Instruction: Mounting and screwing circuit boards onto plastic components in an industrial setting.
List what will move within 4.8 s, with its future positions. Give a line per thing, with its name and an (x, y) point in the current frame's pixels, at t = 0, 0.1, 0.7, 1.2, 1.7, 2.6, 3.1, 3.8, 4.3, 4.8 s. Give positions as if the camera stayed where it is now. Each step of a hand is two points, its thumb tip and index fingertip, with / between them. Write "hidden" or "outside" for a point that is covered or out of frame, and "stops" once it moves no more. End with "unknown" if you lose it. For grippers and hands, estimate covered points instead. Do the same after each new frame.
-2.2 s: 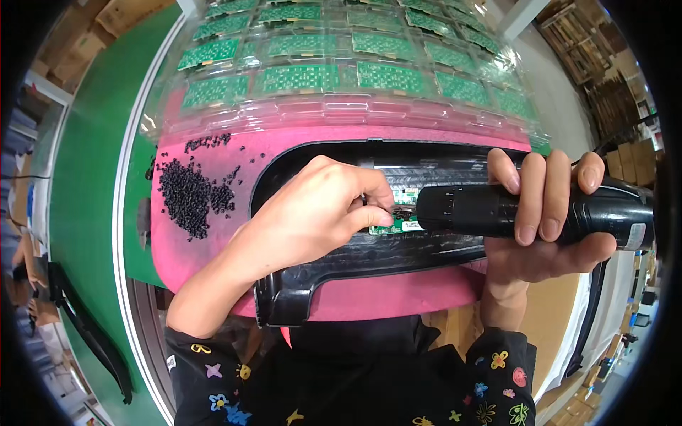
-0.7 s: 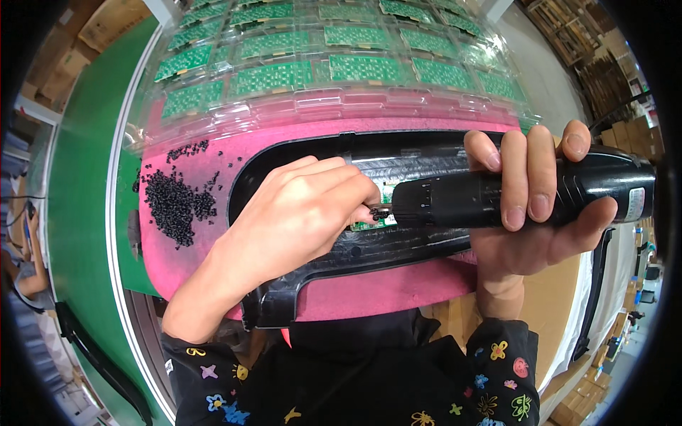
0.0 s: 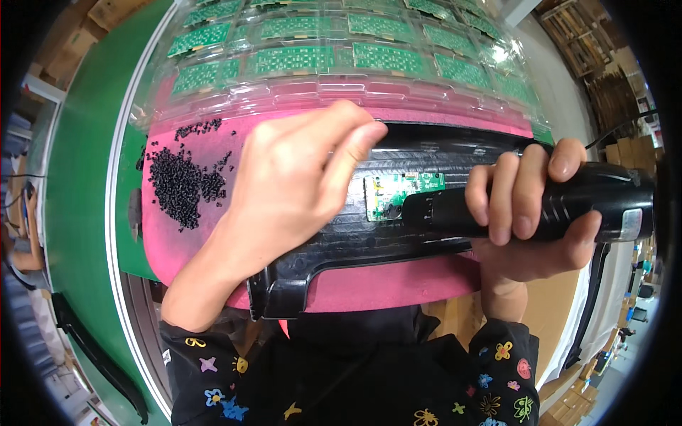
black electric screwdriver: (533, 208) (530, 208) (512, 172) (517, 198) (545, 197) (513, 108) (518, 130) (546, 203) (568, 163) (568, 177)
left hand: (363, 127)/(359, 134) (370, 132)/(350, 151) (361, 177)/(356, 166) (360, 192)/(350, 183) (379, 189)/(379, 179) (361, 160)/(339, 161) (360, 179)/(350, 165) (389, 212)/(389, 183) (366, 223)/(377, 168) (364, 225)/(374, 174)
right hand: (604, 226)/(561, 159) (596, 233)/(549, 160) (432, 257)/(424, 155) (550, 256)/(502, 166) (630, 232)/(598, 154) (469, 96)/(438, 81) (499, 118)/(449, 89) (641, 251)/(615, 160) (618, 174)/(562, 116) (584, 267)/(575, 192)

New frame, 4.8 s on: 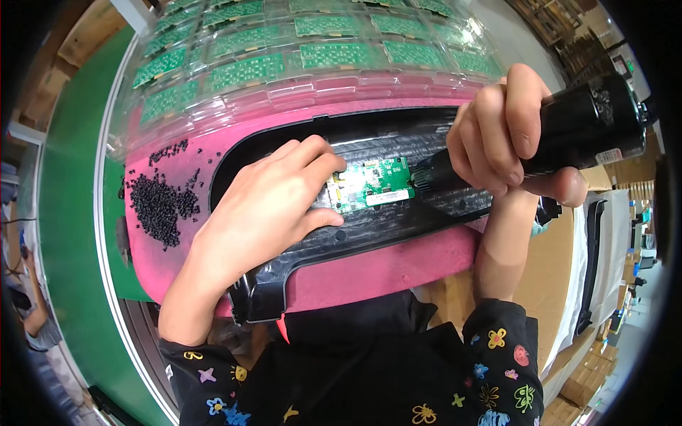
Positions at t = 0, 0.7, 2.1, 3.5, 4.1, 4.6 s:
black electric screwdriver: (533, 136) (514, 115) (458, 44) stops
black plastic panel: (375, 211) (371, 197) (62, 167) hidden hidden hidden
green circuit board: (371, 183) (367, 185) (52, 170) hidden hidden hidden
black plastic panel: (593, 266) (593, 266) (593, 266) (596, 271) (588, 276) (623, 275)
left hand: (332, 220)/(334, 169) (296, 145)/(296, 104) (60, 247)/(52, 233) (77, 272)/(72, 261) (80, 284)/(66, 266) (116, 305)/(113, 280)
right hand: (562, 228)/(535, 148) (564, 148)/(501, 108) (518, 250)/(530, 243) (589, 266)/(600, 266) (588, 253)/(591, 263) (617, 267)/(619, 283)

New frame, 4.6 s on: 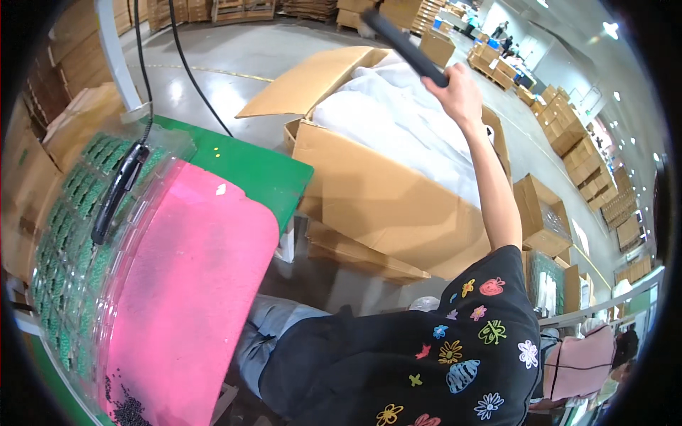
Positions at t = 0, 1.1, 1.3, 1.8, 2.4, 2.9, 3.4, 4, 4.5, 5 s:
black plastic panel: (437, 75) (178, 336) (173, 329) (169, 286) (166, 323) stops
green circuit board: hidden hidden hidden (49, 232) (90, 201) (79, 333) (84, 341) (135, 337) (142, 332) (148, 334)
left hand: outside (147, 408)/(130, 391) (137, 394)/(126, 381) (155, 366)/(162, 358) (128, 340)/(121, 331) (107, 336)/(77, 318) (121, 346)/(86, 321) (172, 364)/(145, 337) stops
right hand: (424, 81)/(446, 82) (187, 297)/(165, 272) (179, 319)/(159, 296) (147, 331)/(128, 320) (108, 203)/(100, 197) (85, 288)/(90, 279) (140, 302)/(96, 275) (189, 307)/(156, 293) stops

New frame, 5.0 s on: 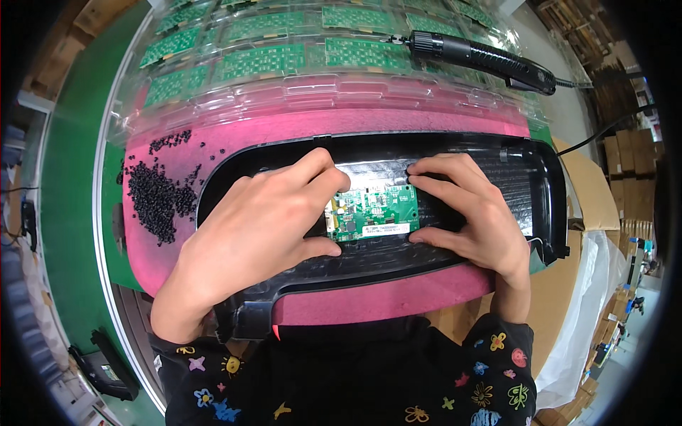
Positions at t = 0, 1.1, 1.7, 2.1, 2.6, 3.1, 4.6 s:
black electric screwdriver: (482, 58) (548, 25) (528, 222) (524, 238) (534, 270) (517, 256) (538, 266)
left hand: (322, 247)/(335, 190) (339, 230)/(340, 159) (359, 231)/(372, 222) (368, 240)/(363, 220) (367, 225)/(362, 206) (351, 197)/(352, 181) (373, 237)/(366, 214)
right hand: (424, 235)/(420, 182) (538, 20)/outside unknown

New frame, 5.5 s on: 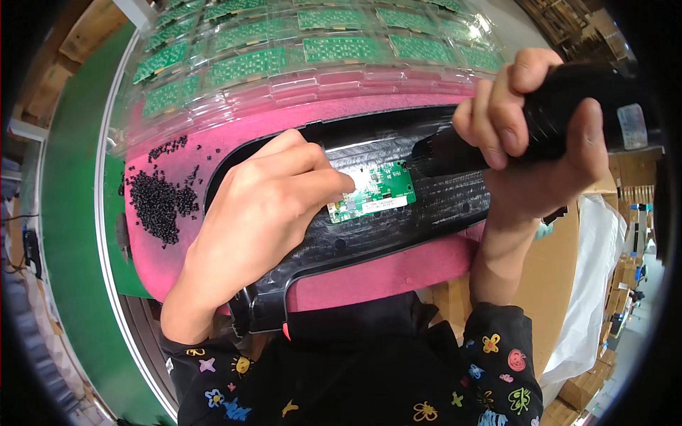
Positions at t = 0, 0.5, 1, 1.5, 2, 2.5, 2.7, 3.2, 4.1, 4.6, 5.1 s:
black electric screwdriver: (527, 126) (519, 109) (526, 100) (516, 182) (491, 186) (476, 182) (460, 206) (459, 209) (487, 181) (450, 134) (416, 91)
left hand: (321, 199)/(341, 186) (304, 205)/(339, 190) (301, 211)/(341, 189) (364, 211)/(375, 172) (345, 205)/(347, 177) (326, 170)/(328, 158) (324, 150)/(321, 145) (319, 173)/(312, 161) (312, 173)/(321, 158) (312, 158)/(303, 150) (313, 179)/(308, 168)
right hand: (607, 115)/(521, 69) (550, 78)/(475, 71) (519, 82)/(454, 71) (643, 217)/(600, 157) (629, 221)/(567, 149) (614, 213)/(513, 138) (581, 280)/(486, 173) (585, 295)/(494, 167) (619, 227)/(542, 134) (507, 109)/(402, 85) (418, 60)/(356, 78)

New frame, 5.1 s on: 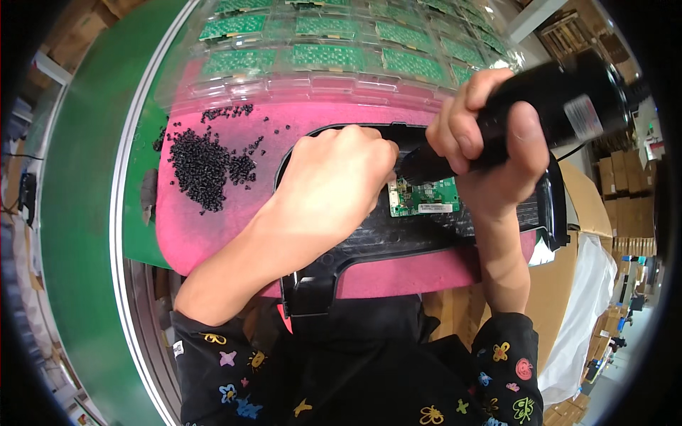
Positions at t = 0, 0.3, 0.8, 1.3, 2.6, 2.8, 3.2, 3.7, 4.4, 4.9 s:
black electric screwdriver: (517, 120) (548, 170) (543, 189) (538, 192) (573, 218) (585, 215) (566, 189) (549, 144) (487, 37) (487, 37)
black plastic panel: (421, 219) (421, 219) (421, 219) (421, 219) (421, 219) (421, 219) (421, 219) (426, 208) (429, 180) (511, 199)
green circuit board: (423, 196) (423, 196) (423, 196) (423, 196) (423, 196) (423, 196) (423, 196) (427, 194) (412, 177) hidden
left hand: (379, 172)/(375, 162) (403, 181)/(400, 171) (414, 186)/(417, 175) (414, 129)/(389, 140) (415, 196)/(416, 181) (418, 210)/(421, 174) (400, 203)/(406, 166) (364, 132)/(361, 104) (349, 127)/(345, 103) (356, 178)/(363, 137)
right hand: (530, 104)/(471, 98) (620, 167)/(578, 133) (623, 203)/(579, 154) (588, 211)/(516, 156) (627, 261)/(595, 193) (635, 246)/(595, 189) (591, 197)/(555, 164) (563, 116)/(530, 110) unknown

